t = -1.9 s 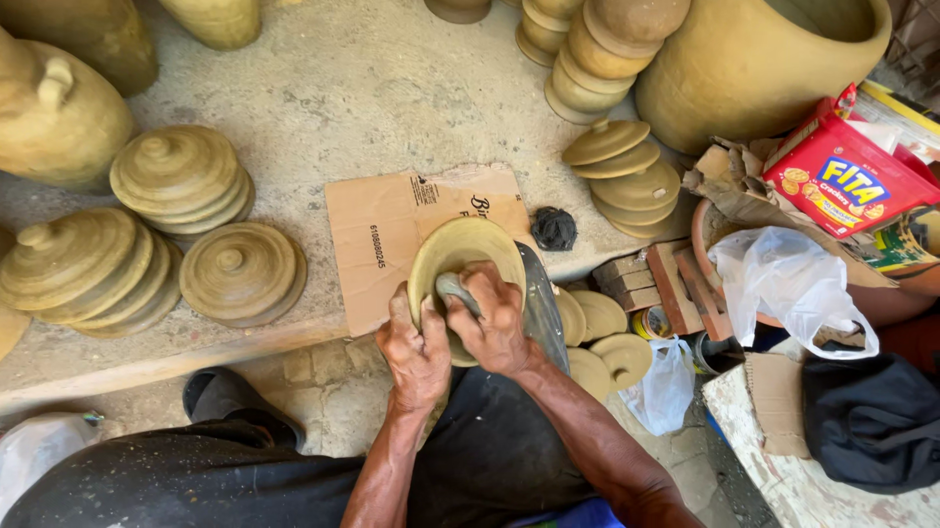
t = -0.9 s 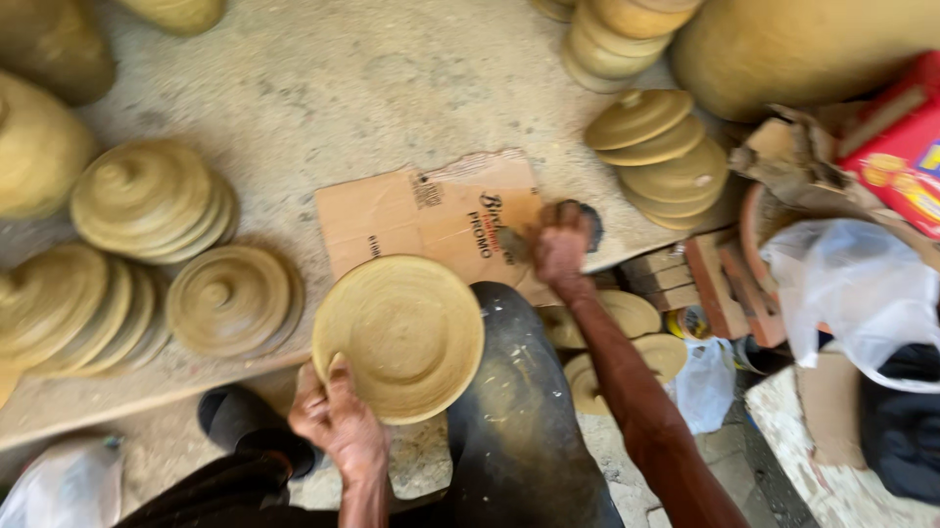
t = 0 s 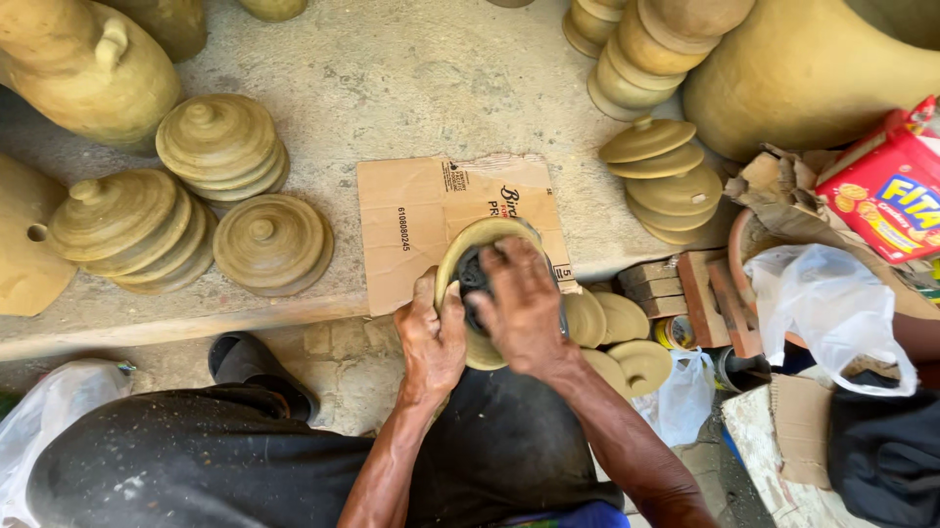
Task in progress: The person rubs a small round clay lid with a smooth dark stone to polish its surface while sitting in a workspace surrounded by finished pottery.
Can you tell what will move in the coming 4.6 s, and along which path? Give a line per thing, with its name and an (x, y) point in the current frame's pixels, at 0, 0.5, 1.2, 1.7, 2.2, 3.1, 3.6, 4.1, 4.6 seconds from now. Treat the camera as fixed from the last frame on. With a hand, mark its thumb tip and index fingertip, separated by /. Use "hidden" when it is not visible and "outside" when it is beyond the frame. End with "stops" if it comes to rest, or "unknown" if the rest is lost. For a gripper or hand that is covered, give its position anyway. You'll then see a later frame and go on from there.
round clay lid with knob: (491, 290) (477, 300) (478, 311) (483, 314) (482, 310) (477, 306) (468, 301) (466, 303) (458, 295)
dark mesh scrubbing wad: (479, 276) (477, 344) (495, 325) (489, 287) (462, 321) (455, 309) (469, 252) (435, 274) (460, 266)
left hand: (452, 290)/(453, 281) (431, 283)/(437, 266) (432, 286)/(438, 260) (436, 284)/(443, 263) (431, 289)/(439, 267) (426, 286)/(433, 266) (414, 277)/(420, 254) (400, 287)/(414, 266) (404, 278)/(414, 259)
right hand: (492, 283)/(512, 243) (490, 373)/(487, 308) (504, 360)/(503, 307) (499, 305)/(501, 264) (467, 350)/(458, 321) (459, 340)/(451, 315) (457, 287)/(460, 259) (446, 278)/(451, 271) (468, 286)/(466, 274)

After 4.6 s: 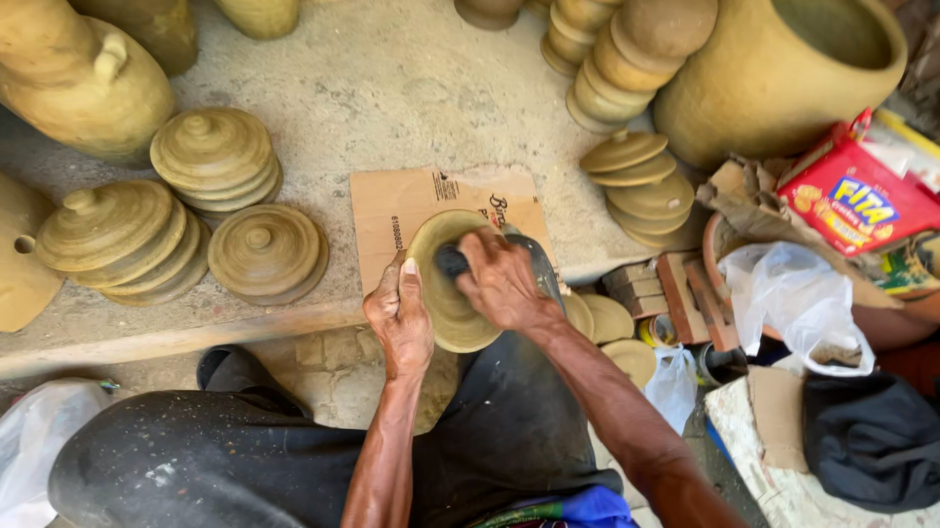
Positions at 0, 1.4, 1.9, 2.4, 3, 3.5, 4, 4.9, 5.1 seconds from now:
round clay lid with knob: (457, 280) (463, 279) (500, 288) (512, 297) (502, 291) (500, 289) (494, 290) (483, 279) (483, 283)
dark mesh scrubbing wad: (454, 261) (527, 261) (536, 240) (475, 272) (513, 234) (504, 242) (474, 252) (529, 230) (484, 238)
left hand: (408, 264)/(416, 249) (423, 265)/(417, 243) (475, 281)/(467, 252) (478, 295)/(479, 262) (463, 286)/(458, 255) (471, 287)/(473, 268) (469, 283)/(464, 276) (455, 285)/(451, 281) (460, 287)/(457, 282)
right hand: (464, 276)/(461, 265) (531, 258)/(537, 264) (549, 207)/(538, 213) (499, 243)/(502, 248) (520, 198)/(524, 211) (538, 220)/(517, 213) (475, 239)/(486, 248) (549, 189)/(527, 222) (507, 236)/(496, 222)

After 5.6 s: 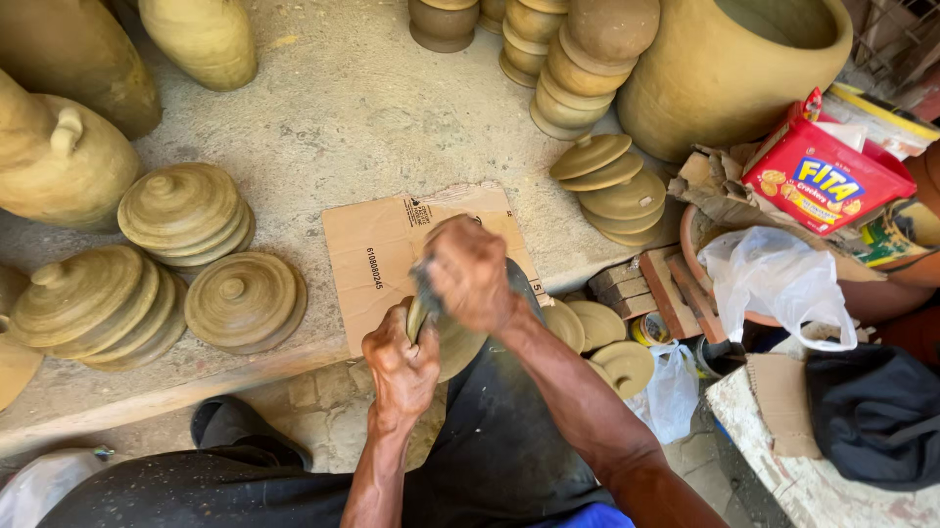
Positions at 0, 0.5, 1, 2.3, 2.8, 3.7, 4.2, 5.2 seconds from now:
dark mesh scrubbing wad: (426, 286) (464, 254) (486, 265) (450, 269) (466, 263) (421, 302) (461, 264) (474, 267)
left hand: (428, 317)/(422, 318) (421, 312)/(411, 300) (426, 313)/(403, 304) (427, 313)/(418, 296) (427, 317)/(421, 314) (431, 316)/(424, 296) (439, 316)/(432, 308) (430, 317)/(424, 304)
right hand: (436, 265)/(442, 265) (470, 216)/(478, 238) (492, 224)/(491, 246) (445, 244)/(471, 257) (479, 257)/(468, 248) (429, 269)/(446, 278) (463, 251)/(470, 255) (469, 230)/(475, 235)

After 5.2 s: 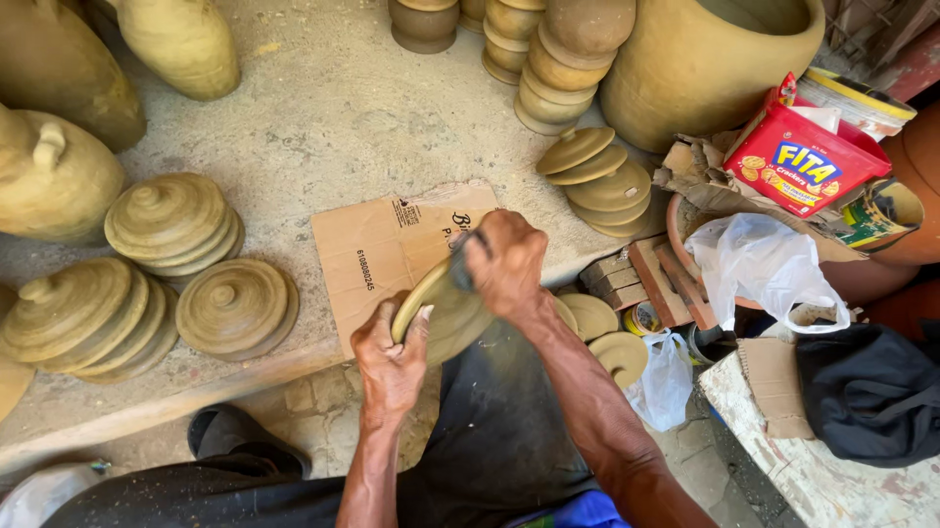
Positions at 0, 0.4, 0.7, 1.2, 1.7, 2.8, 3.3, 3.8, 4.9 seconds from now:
round clay lid with knob: (448, 308) (440, 295) (438, 299) (437, 297) (443, 303) (435, 302) (438, 300) (542, 310) (468, 328)
dark mesh scrubbing wad: (466, 260) (476, 255) (465, 252) (459, 246) (459, 250) (449, 279) (439, 355) (620, 282) (574, 261)
left hand: (423, 311)/(416, 298) (413, 303)/(407, 298) (413, 304)/(406, 297) (412, 304)/(406, 289) (418, 307)/(411, 301) (394, 300)/(409, 315) (389, 293)/(403, 315) (574, 452)/(542, 389) (417, 335)/(422, 337)
right hand: (458, 222)/(465, 227) (487, 220)/(493, 234) (481, 206)/(473, 227) (467, 211)/(479, 229) (468, 218)/(479, 236) (471, 305)/(466, 269) (458, 381)/(442, 318) (573, 324)/(582, 274) (563, 275)/(556, 260)

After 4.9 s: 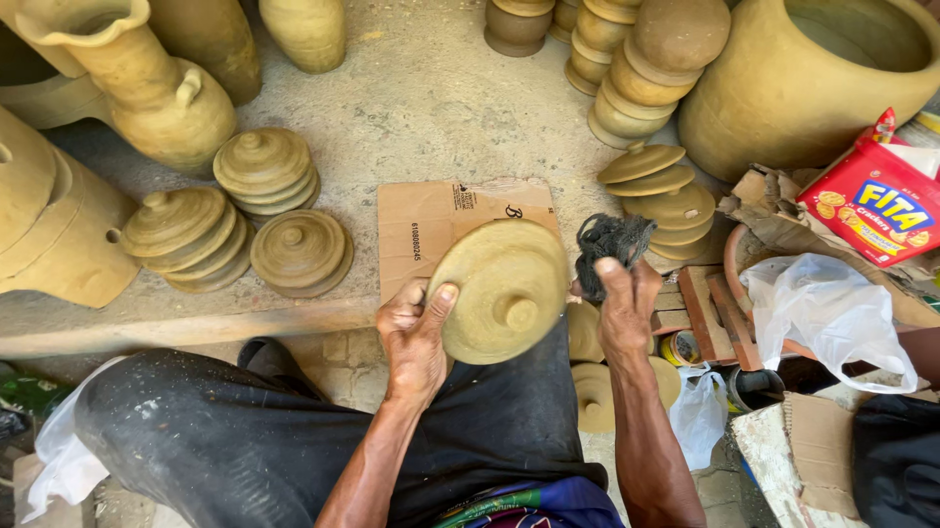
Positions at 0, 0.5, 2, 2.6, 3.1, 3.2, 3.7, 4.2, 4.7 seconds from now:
round clay lid with knob: (496, 292) (475, 293) (479, 249) (428, 271) (433, 266) (440, 269) (441, 282) stops
dark mesh scrubbing wad: (611, 251) (529, 285) (509, 273) (474, 282) (451, 288) (457, 294) (455, 303) (454, 312) (461, 311)
left hand: (449, 290)/(453, 294) (448, 281)/(451, 291) (501, 265)/(493, 276) (460, 297)/(450, 298) (443, 291)/(437, 304) (440, 286)/(432, 298) (466, 305)/(459, 307) (440, 297)/(433, 305) (458, 301)/(448, 308)
right hand: (598, 262)/(593, 249) (506, 309)/(530, 274) (518, 230)/(508, 262) (465, 265)/(450, 271) (460, 268)/(453, 274) (459, 274)/(453, 276) stops

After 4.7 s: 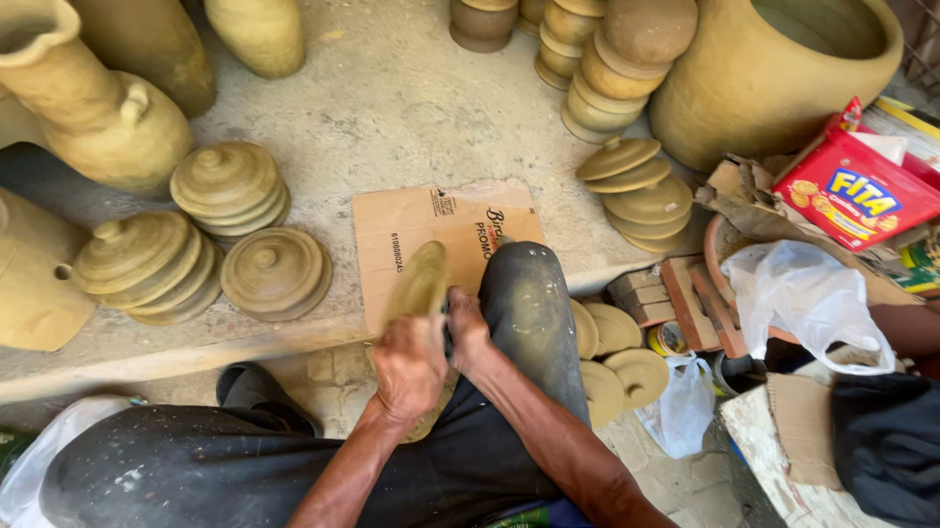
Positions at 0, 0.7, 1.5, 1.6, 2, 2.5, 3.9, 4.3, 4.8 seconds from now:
round clay lid with knob: (417, 301) (403, 299) (377, 289) (378, 289) (362, 292) (368, 294) (495, 278) (508, 290) (495, 286)
dark mesh scrubbing wad: (446, 326) (541, 265) (525, 275) (517, 278) (539, 279) (568, 280) (514, 284) (546, 261) (504, 265)
left hand: (442, 321)/(432, 329) (343, 292)/(352, 312) (311, 285)/(322, 309) (310, 288)/(323, 307) (291, 289)/(299, 323) (302, 293)/(309, 325) (472, 264)/(470, 283) (483, 285)/(481, 295) (472, 280)/(472, 301)
right hand: (445, 292)/(437, 294) (541, 238)/(529, 243) (522, 304)/(516, 287) (532, 308)/(521, 290) (589, 241)/(586, 221) (540, 321)/(521, 297) (506, 279)/(522, 255) (547, 247)/(549, 245) (527, 238)/(536, 242)

